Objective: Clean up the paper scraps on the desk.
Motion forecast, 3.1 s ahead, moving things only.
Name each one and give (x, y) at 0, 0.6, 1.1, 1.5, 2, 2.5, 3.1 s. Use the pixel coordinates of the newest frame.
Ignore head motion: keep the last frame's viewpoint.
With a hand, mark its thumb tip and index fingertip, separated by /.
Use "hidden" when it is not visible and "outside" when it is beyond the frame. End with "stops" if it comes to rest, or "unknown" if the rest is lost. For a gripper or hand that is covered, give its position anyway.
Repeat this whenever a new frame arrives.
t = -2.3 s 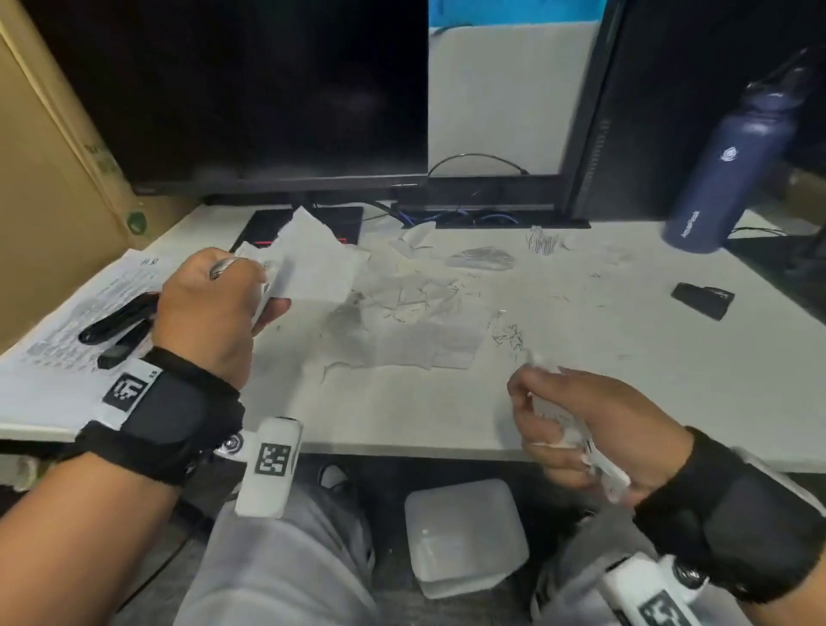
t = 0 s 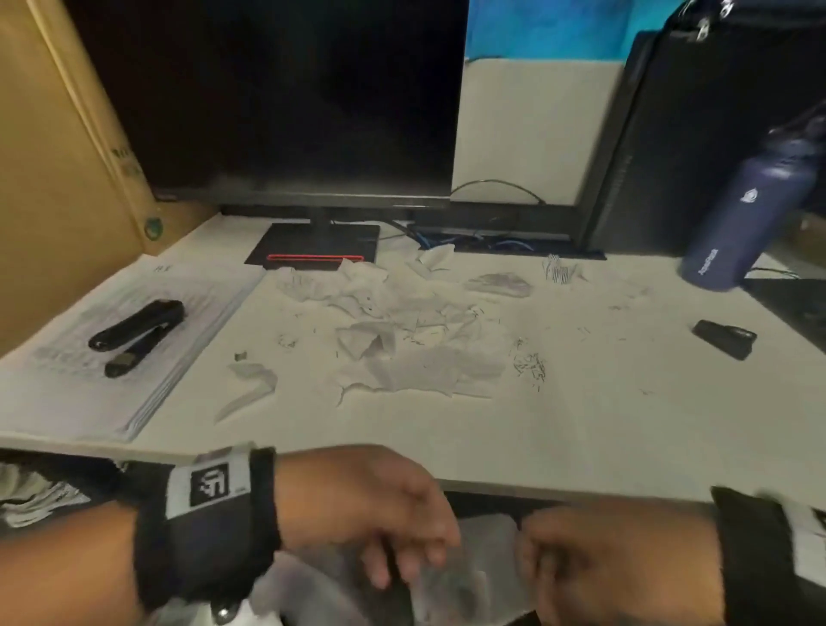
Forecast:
large torn paper piece: (419, 372) (419, 372) (425, 335) (450, 277) (591, 246) (585, 287) (581, 301)
narrow curved paper strip: (249, 387) hidden hidden hidden (313, 234) hidden hidden
left hand: (449, 538)/(458, 549) (261, 373)/(251, 381) (379, 365)/(383, 308) (372, 352)/(364, 348) (318, 237)/(314, 245) (328, 282)/(293, 286) (293, 274)/(295, 268)
right hand: (522, 586)/(521, 583) (455, 409)/(442, 379) (474, 343)/(461, 351) (489, 241)/(506, 261) (594, 224)/(583, 220) (553, 254)/(579, 260) (553, 274)/(571, 276)

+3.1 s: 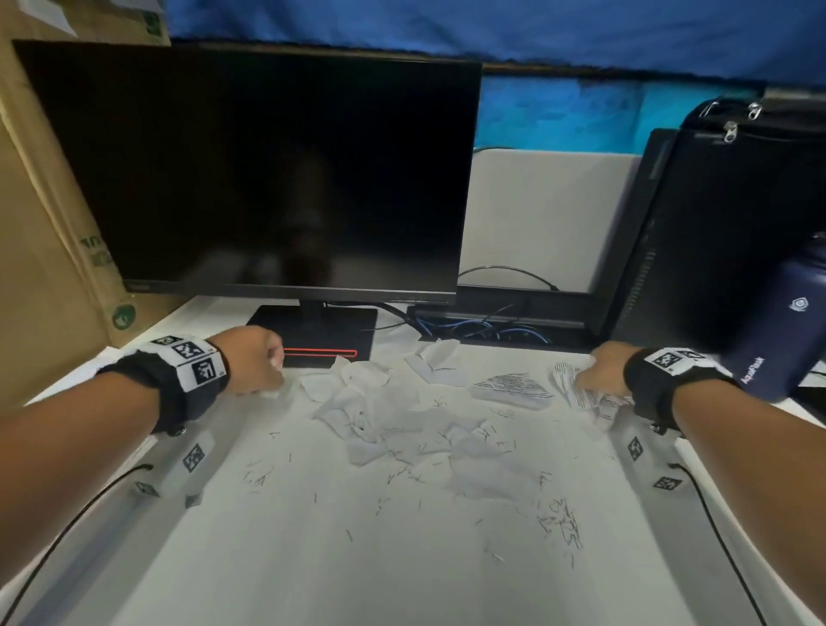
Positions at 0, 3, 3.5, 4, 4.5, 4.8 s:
oval printed paper scrap: (512, 390) (512, 390) (512, 390) (496, 383) (476, 330) hidden
creased white paper scrap: (351, 387) (351, 387) (351, 387) (371, 416) (343, 401) (358, 392)

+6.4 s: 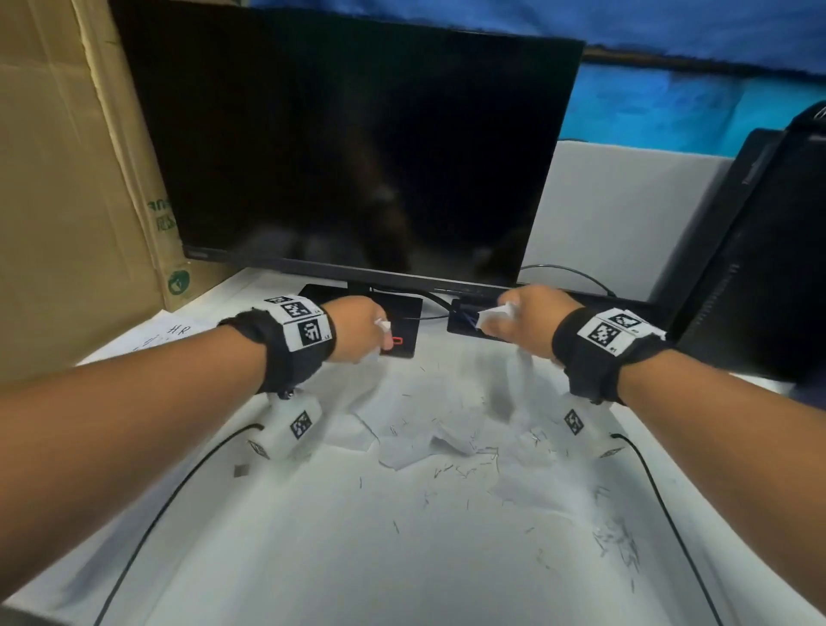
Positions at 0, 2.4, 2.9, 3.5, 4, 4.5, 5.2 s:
bunch of wrinkled white paper scraps: (419, 426) (419, 426) (419, 426) (419, 426) (419, 426) (456, 438) (439, 420)
flat white paper scrap: (539, 488) (539, 488) (539, 488) (539, 488) (517, 480) (552, 423) hidden

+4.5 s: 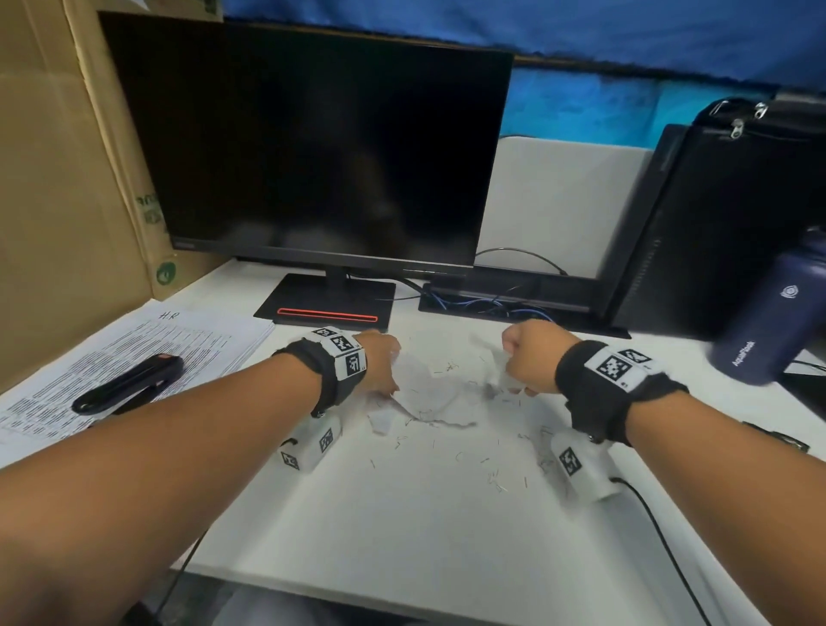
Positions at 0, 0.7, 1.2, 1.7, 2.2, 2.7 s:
bunch of wrinkled white paper scraps: (426, 398) (409, 380) (431, 365) (434, 351) (448, 382) (431, 367)
flat white paper scrap: (503, 374) hidden hidden (483, 311) (492, 330) (520, 358)
left hand: (402, 388)/(395, 350) (388, 350)/(380, 355) (395, 347)/(390, 340) (401, 341)/(403, 333) (419, 362)/(425, 344) (422, 355)/(417, 348)
right hand: (518, 366)/(515, 365) (448, 396)/(454, 378) (473, 357)/(460, 355) (479, 332)/(489, 339) (498, 343)/(495, 341) (528, 353)/(525, 342)

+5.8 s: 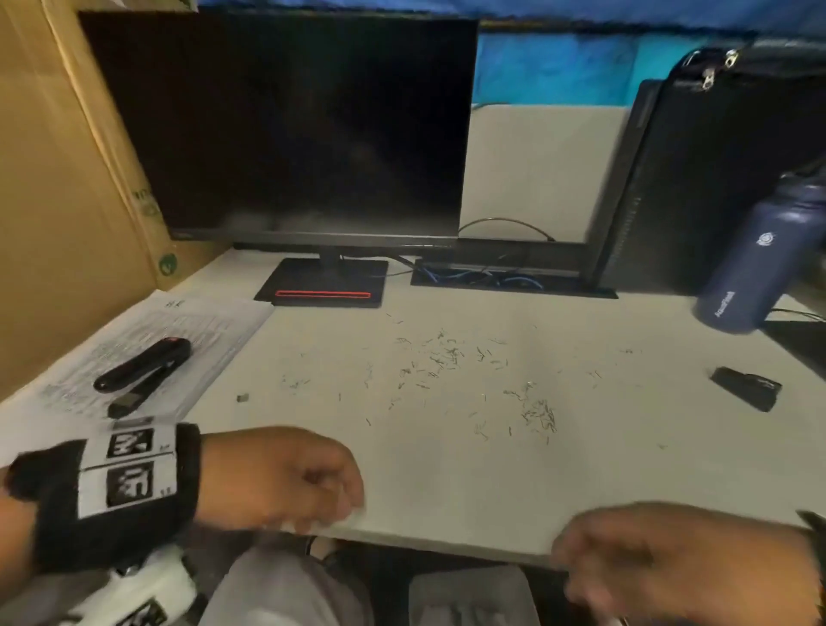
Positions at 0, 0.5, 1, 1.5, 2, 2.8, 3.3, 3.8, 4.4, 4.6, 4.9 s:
loose metal staples: (465, 381) (465, 381) (465, 381) (465, 381) (461, 362) (451, 366) (409, 374) (415, 386) (431, 396) (442, 392) (446, 396)
small gray staple block: (243, 398) (243, 398) (243, 398) (243, 398) (243, 398) (243, 398) (373, 336) hidden hidden hidden hidden
left hand: (337, 499)/(356, 493) (326, 384)/(337, 371) (293, 350)/(316, 342) (296, 379)/(295, 379) (347, 381)/(358, 375) (382, 324)/(404, 314) (334, 382)/(380, 384) (387, 392)/(381, 400) (393, 390)/(401, 390) (399, 386)/(405, 398) (409, 402)/(421, 403)
right hand: (574, 573)/(560, 575) (631, 393)/(637, 379) (600, 361)/(609, 340) (575, 384)/(585, 373) (512, 402)/(537, 397) (486, 342)/(504, 340) (470, 395)/(452, 383) (467, 394)/(470, 401) (464, 379)/(455, 381) (472, 391)/(472, 384) (466, 392)/(456, 396)

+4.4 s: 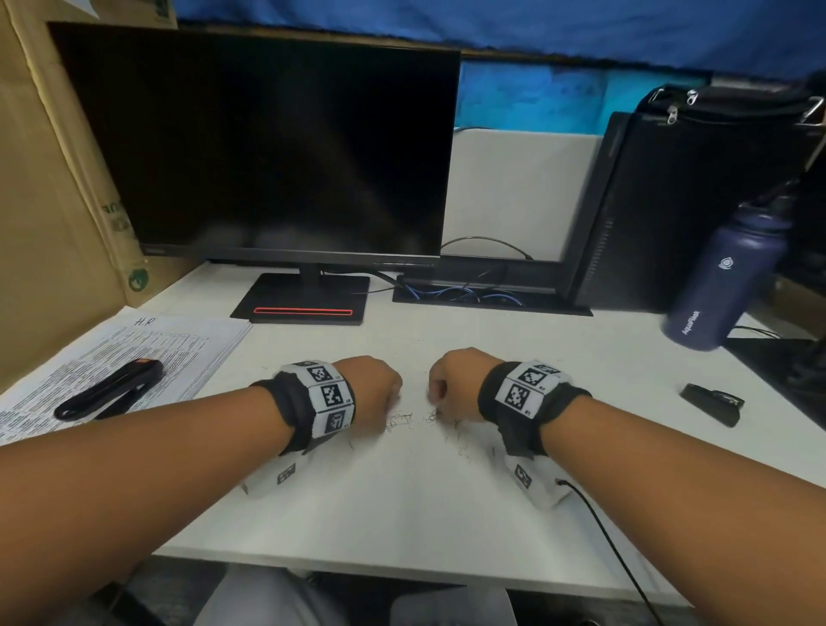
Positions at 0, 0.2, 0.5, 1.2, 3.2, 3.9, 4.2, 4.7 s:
loose metal staples: (416, 421) (427, 416) (430, 421) (441, 436) (441, 436) (441, 436) (440, 430) (442, 412)
left hand: (376, 412)/(383, 411) (382, 408)/(388, 420) (392, 423)/(404, 424) (361, 347)/(359, 340) unknown
right hand: (446, 399)/(438, 401) (455, 411)/(455, 403) (448, 412)/(438, 415) (493, 362)/(495, 360) outside (635, 486)/(663, 430) (547, 479)/(573, 413) (527, 442)/(560, 392)

